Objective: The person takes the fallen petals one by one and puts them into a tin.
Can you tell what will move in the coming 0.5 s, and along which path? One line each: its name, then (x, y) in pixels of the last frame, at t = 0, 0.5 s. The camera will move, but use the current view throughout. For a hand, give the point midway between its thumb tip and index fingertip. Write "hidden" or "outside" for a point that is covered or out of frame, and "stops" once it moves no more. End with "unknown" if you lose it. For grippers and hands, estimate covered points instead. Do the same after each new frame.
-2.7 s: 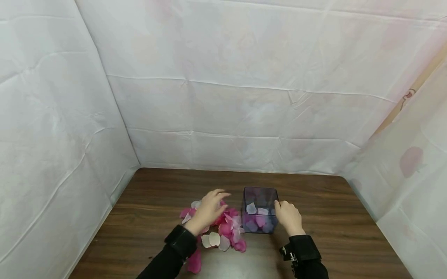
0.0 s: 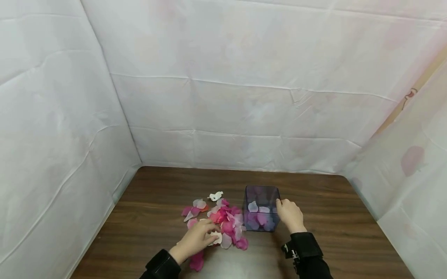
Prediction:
left hand: (219, 238) (208, 257)

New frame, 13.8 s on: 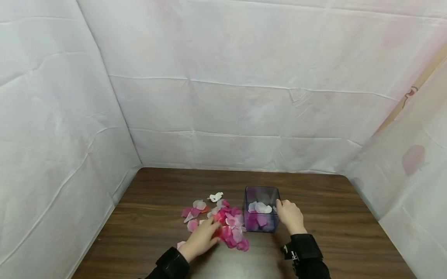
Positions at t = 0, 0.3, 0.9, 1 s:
coral red petal: hidden (216, 236) (217, 225) hidden

